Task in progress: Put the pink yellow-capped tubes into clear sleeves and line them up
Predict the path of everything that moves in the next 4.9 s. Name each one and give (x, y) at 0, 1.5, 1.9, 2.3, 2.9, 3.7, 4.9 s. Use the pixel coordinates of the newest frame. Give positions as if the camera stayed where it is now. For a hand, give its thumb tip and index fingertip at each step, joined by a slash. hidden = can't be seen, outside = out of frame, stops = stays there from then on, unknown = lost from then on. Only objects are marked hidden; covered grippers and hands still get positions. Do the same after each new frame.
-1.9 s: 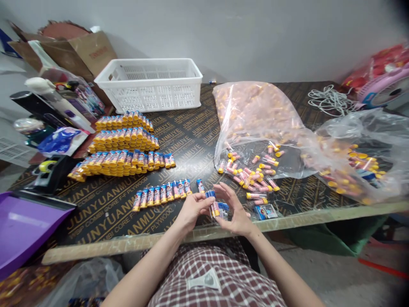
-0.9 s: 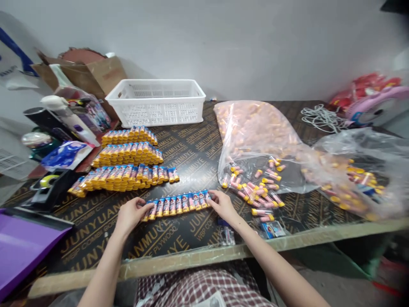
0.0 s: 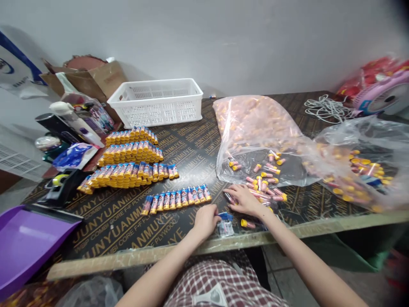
pink yellow-capped tube: (230, 198) (234, 207) (224, 213) (217, 209) (222, 220) (208, 213) (142, 207)
clear sleeve with blue top: (223, 218) (206, 202) (208, 203) (210, 200) (219, 213) (207, 207) (142, 204)
left hand: (220, 219)/(219, 217) (204, 195)/(203, 199) (202, 194)/(203, 200) (211, 198)/(206, 195) (224, 213)/(224, 216) (210, 206)/(208, 210) (218, 218)/(216, 219)
right hand: (230, 205)/(224, 192) (234, 213)/(231, 205) (226, 219)/(221, 210) (227, 219)/(220, 209) (227, 231)/(223, 201) (219, 230)/(223, 197) (234, 209)/(230, 197)

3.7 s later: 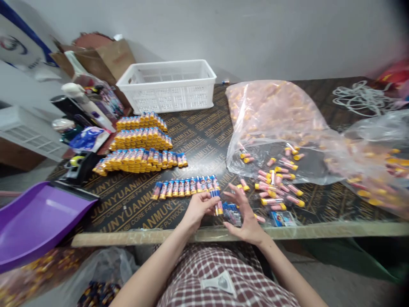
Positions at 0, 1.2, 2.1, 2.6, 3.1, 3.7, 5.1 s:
pink yellow-capped tube: (218, 204) (151, 193) stops
pink yellow-capped tube: hidden (241, 198) (241, 196) (228, 202) (229, 209) (230, 210) (144, 192)
clear sleeve with blue top: (216, 198) (151, 189) hidden hidden hidden hidden hidden
clear sleeve with blue top: hidden (227, 212) (219, 191) (218, 193) (226, 202) (228, 204) (145, 189)
left hand: (219, 197)/(216, 201) (225, 208)/(223, 210) (216, 186)/(214, 189) (212, 183)/(213, 190) (231, 203)/(230, 206) (233, 206)/(229, 207) (147, 184)/(141, 191)
right hand: (226, 221)/(233, 189) (243, 201)/(239, 190) (248, 208)/(246, 198) (237, 213)/(232, 204) (233, 221)/(230, 191) (233, 222)/(232, 193) (245, 194)/(245, 183)

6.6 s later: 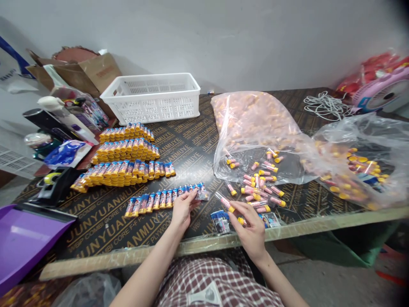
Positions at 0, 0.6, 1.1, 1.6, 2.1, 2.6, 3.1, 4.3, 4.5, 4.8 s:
pink yellow-capped tube: (225, 202) (214, 210) (219, 219) (219, 219) (201, 190) (198, 190) (198, 190) hidden hidden hidden
pink yellow-capped tube: hidden (231, 189) (231, 189) (231, 189) (231, 189) (230, 187) (233, 194) (228, 203) (224, 205) (217, 208)
clear sleeve with blue top: (201, 195) (208, 201) (217, 212) (217, 212) (199, 185) hidden hidden hidden hidden hidden
clear sleeve with blue top: hidden hidden hidden hidden hidden hidden (220, 221) (204, 198) stops
left hand: (199, 191)/(198, 195) (209, 197)/(206, 193) (223, 214)/(219, 213) (223, 215)/(218, 214) (206, 186)/(198, 179) (214, 203)/(211, 204) (217, 215)/(213, 213) (200, 192)/(199, 196) stops
right hand: (233, 213)/(230, 204) (224, 218)/(217, 206) (225, 230)/(220, 200) (224, 230)/(223, 199) (211, 193)/(213, 178) (224, 190)/(226, 178) (235, 199)/(231, 189) (235, 214)/(233, 205) (233, 217)/(230, 207) (227, 220)/(222, 210)

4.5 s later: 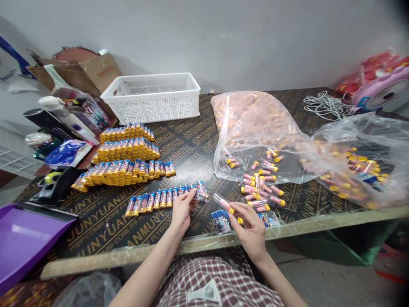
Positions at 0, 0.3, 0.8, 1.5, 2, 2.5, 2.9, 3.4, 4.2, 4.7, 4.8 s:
pink yellow-capped tube: (224, 204) (217, 207) (217, 206) (215, 215) (218, 219) (210, 211) (194, 189) (194, 191) (194, 191) hidden hidden
pink yellow-capped tube: hidden hidden hidden hidden hidden hidden hidden (245, 190) (235, 195) (227, 202) (225, 202)
clear sleeve with blue top: (201, 196) (202, 196) (200, 196) (212, 208) (216, 211) (209, 205) (193, 186) hidden hidden hidden hidden
clear sleeve with blue top: hidden hidden hidden hidden hidden hidden hidden (220, 220) (214, 209) (202, 193) (202, 194)
left hand: (197, 190)/(197, 195) (197, 190)/(196, 196) (195, 190)/(195, 196) (217, 208)/(218, 209) (222, 216)/(222, 216) (214, 204)/(209, 204) (202, 186)/(194, 180) (217, 216)/(214, 216) (211, 206)/(206, 204) (197, 188)/(197, 193) (197, 188)/(197, 194)
right hand: (232, 216)/(229, 206) (227, 219)/(222, 209) (226, 219)/(220, 208) (223, 225)/(221, 198) (223, 230)/(219, 200) (219, 227)/(226, 192) (224, 213)/(232, 188) (242, 192)/(242, 188) (240, 198)/(238, 191) (233, 212)/(233, 203) (233, 212)/(231, 204)

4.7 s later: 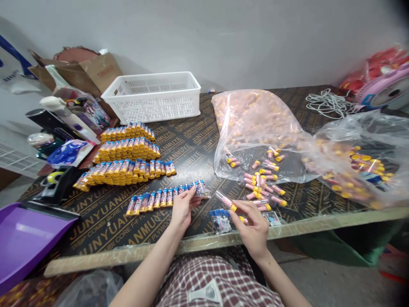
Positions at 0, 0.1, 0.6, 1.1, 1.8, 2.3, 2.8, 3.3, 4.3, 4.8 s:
pink yellow-capped tube: (227, 201) (225, 202) (213, 208) (219, 218) (217, 217) (187, 189) (189, 192) (189, 192) hidden hidden
pink yellow-capped tube: hidden hidden hidden hidden hidden hidden hidden (245, 191) (221, 205) (213, 209)
clear sleeve with blue top: (203, 193) (202, 193) (206, 199) (217, 211) (215, 210) (186, 187) hidden hidden hidden hidden
clear sleeve with blue top: hidden hidden hidden hidden hidden hidden hidden (220, 220) (200, 194) (203, 196)
left hand: (197, 188)/(197, 192) (197, 188)/(197, 193) (208, 195)/(207, 193) (223, 217)/(224, 212) (222, 216)/(222, 213) (196, 189)/(187, 180) (218, 213)/(213, 211) (214, 214)/(214, 213) (196, 188)/(195, 193) (203, 194)/(199, 191)
right hand: (234, 212)/(233, 203) (233, 212)/(231, 203) (224, 218)/(216, 206) (225, 230)/(220, 198) (221, 229)/(221, 197) (214, 189)/(214, 177) (233, 196)/(230, 184) (243, 193)/(240, 194) (228, 217)/(225, 207) (224, 219)/(215, 210)

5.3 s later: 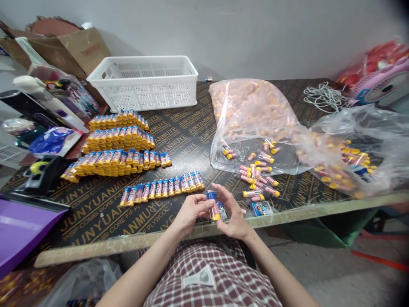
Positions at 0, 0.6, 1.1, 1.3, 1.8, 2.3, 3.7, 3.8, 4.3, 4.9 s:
pink yellow-capped tube: (213, 207) (214, 208) (212, 206) (189, 186) (180, 184) (178, 185) hidden hidden hidden hidden
pink yellow-capped tube: hidden hidden hidden hidden hidden (248, 190) (220, 193) (217, 194) (210, 200) (215, 208)
clear sleeve with blue top: (212, 200) (212, 201) (210, 199) (187, 181) hidden hidden hidden hidden hidden hidden
clear sleeve with blue top: hidden hidden hidden hidden hidden (216, 209) (199, 186) (199, 186) (203, 190) (213, 201)
left hand: (216, 202)/(215, 203) (217, 203)/(215, 205) (214, 201)/(212, 203) (193, 184)/(186, 183) (196, 186)/(192, 188) (211, 205)/(210, 205) (195, 180)/(195, 185) (195, 180)/(195, 186) (207, 190)/(205, 187) (218, 203)/(218, 205)
right hand: (219, 218)/(218, 187) (218, 219)/(219, 188) (215, 216)/(219, 185) (217, 209)/(229, 179) (244, 190)/(243, 179) (248, 191)/(245, 191) (226, 204)/(225, 194) (224, 206)/(221, 196) (220, 208)/(214, 195) (218, 218)/(219, 189)

